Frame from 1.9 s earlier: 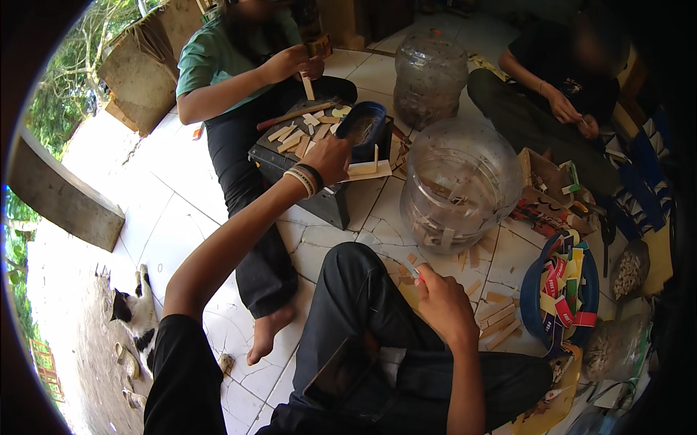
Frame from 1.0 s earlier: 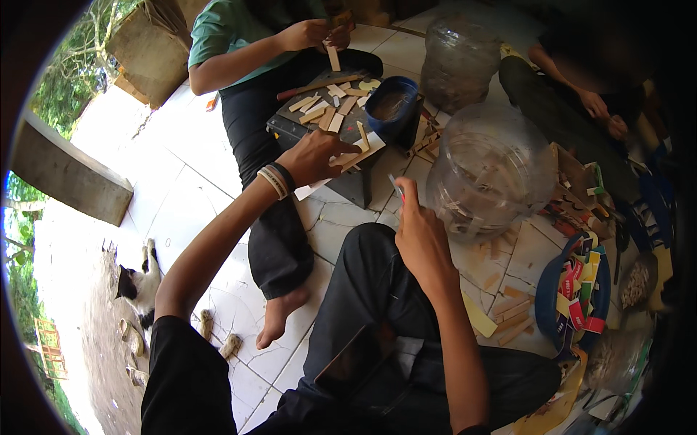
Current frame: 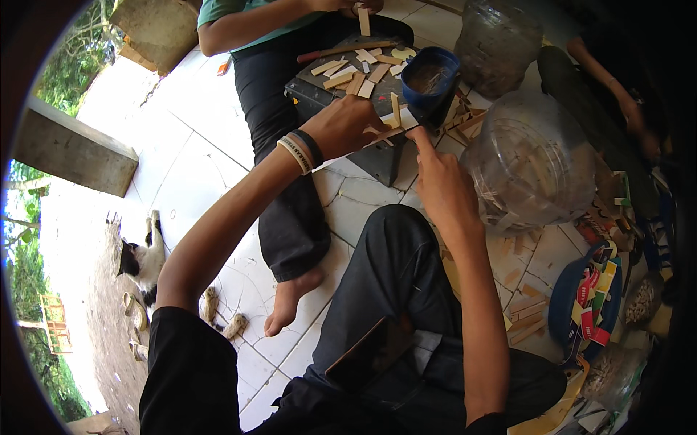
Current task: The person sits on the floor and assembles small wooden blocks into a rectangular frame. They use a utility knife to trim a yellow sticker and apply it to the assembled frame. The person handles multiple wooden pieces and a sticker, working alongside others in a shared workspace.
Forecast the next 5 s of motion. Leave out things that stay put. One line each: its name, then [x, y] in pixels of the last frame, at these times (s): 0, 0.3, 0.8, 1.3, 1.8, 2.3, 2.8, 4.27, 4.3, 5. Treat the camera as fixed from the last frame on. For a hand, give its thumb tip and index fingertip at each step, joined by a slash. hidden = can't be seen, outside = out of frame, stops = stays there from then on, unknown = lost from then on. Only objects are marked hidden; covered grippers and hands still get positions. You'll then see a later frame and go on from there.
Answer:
wooden frame with yellow sticker: [372, 138] [373, 139] [373, 137] [392, 126] [410, 156] [444, 198] [427, 170] [418, 121] stops
red utility knife: hidden hidden hidden [492, 276] [475, 258] [452, 240] [431, 213] [396, 147] [394, 147] hidden
left hand: [378, 136]/[387, 129] [381, 136]/[390, 130] [376, 133]/[387, 128] [374, 137]/[388, 120] [381, 196]/[408, 191] [397, 211]/[420, 211] [402, 185]/[400, 164] [406, 123]/[407, 115] stops
right hand: [427, 171]/[418, 136] [428, 161]/[420, 136] [456, 200]/[448, 186] [497, 288]/[495, 269] [472, 218]/[464, 210] [454, 189]/[461, 185] [412, 170]/[436, 175] [404, 179]/[403, 146] [404, 177]/[402, 145] [401, 172]/[397, 146]

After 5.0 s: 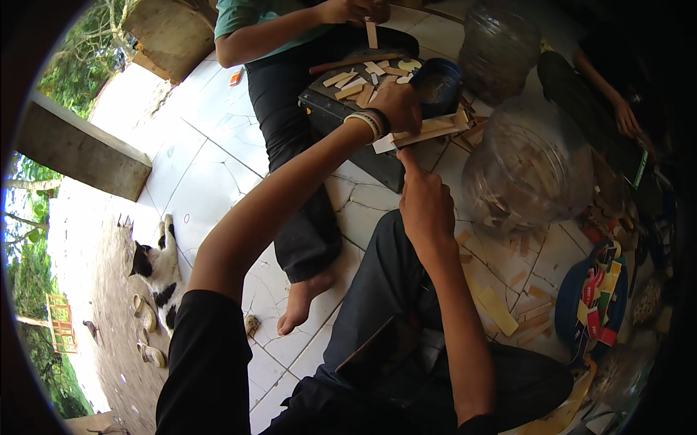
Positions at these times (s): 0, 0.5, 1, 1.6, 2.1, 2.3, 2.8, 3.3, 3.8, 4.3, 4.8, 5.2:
wooden frame with yellow sticker: [425, 130] [426, 129] [425, 139] [518, 265] [537, 290] [544, 299] [537, 300] [534, 296] [546, 297] [547, 306] [539, 304] [530, 308]
left hand: [414, 133]/[416, 125] [412, 133]/[414, 124] [415, 144]/[414, 136] [496, 295]/[496, 283] [543, 320]/[540, 279] [552, 323]/[548, 285] [533, 320]/[538, 282] [516, 325]/[539, 285] [508, 348]/[535, 313] [520, 331]/[518, 318] [513, 330]/[513, 322] [501, 337]/[505, 331]
right hand: [409, 177]/[405, 152] [408, 170]/[403, 150] [500, 279]/[498, 257] [510, 294]/[504, 282] [538, 301]/[534, 289] [536, 305]/[532, 290] [526, 304]/[528, 297] [518, 299]/[522, 305] [547, 299]/[544, 299] [554, 306]/[548, 296] [545, 304]/[538, 293] [540, 309]/[532, 295]

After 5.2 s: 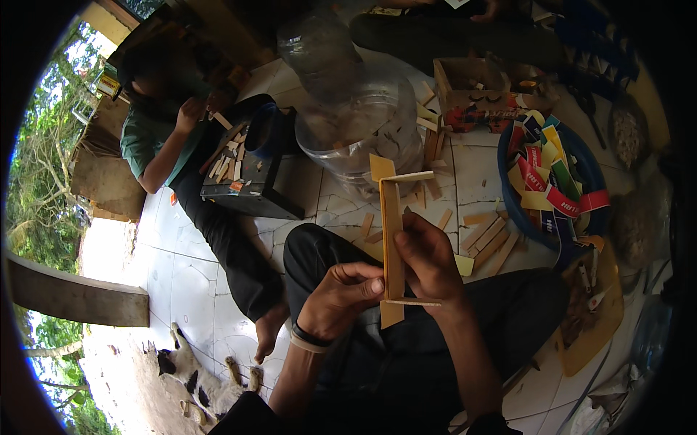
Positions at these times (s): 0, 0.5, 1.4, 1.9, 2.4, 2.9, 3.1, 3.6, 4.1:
wooden frame with yellow sticker: [392, 239] [385, 246] [376, 256] [373, 269] [371, 271] [372, 266] [370, 263] [382, 251] [393, 242]
left hand: [376, 281]/[384, 274] [376, 294]/[379, 283] [374, 284]/[372, 276] [365, 271]/[358, 262] [351, 240]/[356, 234] [352, 226]/[367, 223] [353, 229]/[367, 227] [365, 244]/[368, 245] [375, 265]/[375, 268]
right hand: [400, 234]/[390, 228] [392, 242]/[383, 238] [380, 258]/[379, 253] [374, 270]/[373, 263] [370, 277]/[368, 265] [372, 271]/[371, 248] [369, 269]/[371, 245] [380, 254]/[387, 245] [392, 245]/[401, 240]

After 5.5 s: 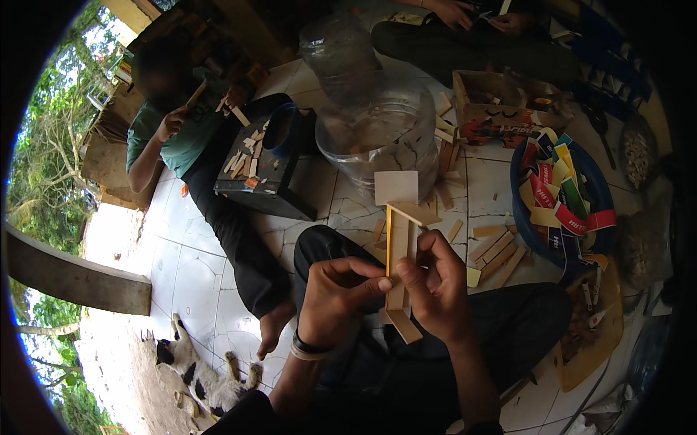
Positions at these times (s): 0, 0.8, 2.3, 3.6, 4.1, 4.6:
wooden frame with yellow sticker: [399, 258] [392, 262] [394, 258] [384, 258] [386, 266] [388, 266]
left hand: [389, 283]/[386, 277] [384, 246]/[384, 235] [384, 243]/[387, 231] [368, 244]/[375, 238] [380, 247]/[384, 233] [386, 260]/[387, 247]
right hand: [400, 260]/[410, 259] [393, 267]/[402, 264] [396, 262]/[393, 250] [376, 275]/[378, 247] [385, 273]/[387, 257] [386, 268]/[389, 256]

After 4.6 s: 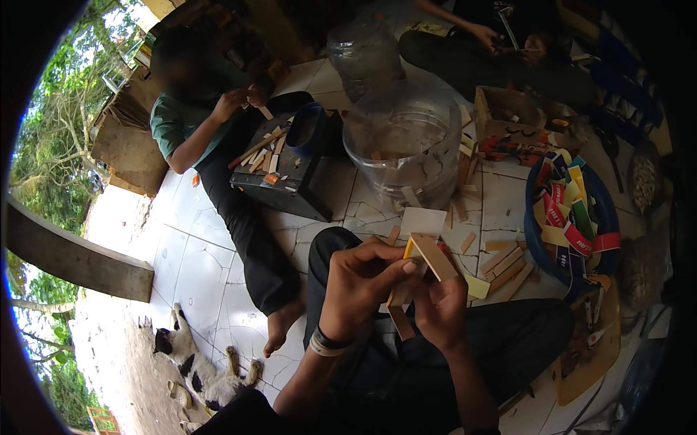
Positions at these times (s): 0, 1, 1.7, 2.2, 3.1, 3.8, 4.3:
wooden frame with yellow sticker: [412, 272] [420, 272] [389, 297] [424, 255] [420, 263] stops
left hand: [412, 266]/[413, 254] [393, 279]/[398, 263] [394, 318]/[414, 309] [423, 241]/[421, 233] [414, 280]/[409, 271] [413, 255]/[410, 239] [410, 257]/[416, 234]
right hand: [409, 274]/[413, 263] [431, 269]/[408, 244] [402, 290]/[380, 262] [422, 267]/[427, 246] [421, 257]/[425, 259] [417, 256]/[421, 258] [409, 261]/[415, 260]

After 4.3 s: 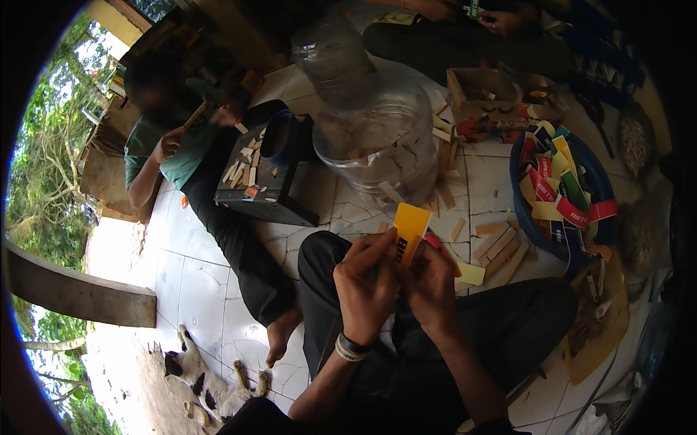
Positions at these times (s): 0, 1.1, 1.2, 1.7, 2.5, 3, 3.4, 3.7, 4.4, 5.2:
wooden frame with yellow sticker: [402, 257] [411, 254] [412, 253] [412, 256] [410, 257] [395, 242] [391, 244] [389, 249] [346, 249] [357, 246]
left hand: [391, 255]/[394, 230] [404, 270]/[400, 261] [405, 265]/[400, 256] [406, 265]/[399, 265] [401, 250]/[401, 238] [391, 240]/[390, 235] [392, 250]/[391, 239] [390, 259]/[390, 243] [332, 241]/[330, 232] [336, 242]/[335, 242]
right hand: [391, 258]/[398, 257] [414, 244]/[419, 247] [413, 244]/[418, 248] [409, 247]/[418, 249] [406, 249]/[411, 247] [404, 257]/[409, 236] [405, 261]/[407, 237] [403, 263]/[395, 232] [378, 281]/[373, 257] [388, 266]/[403, 249]

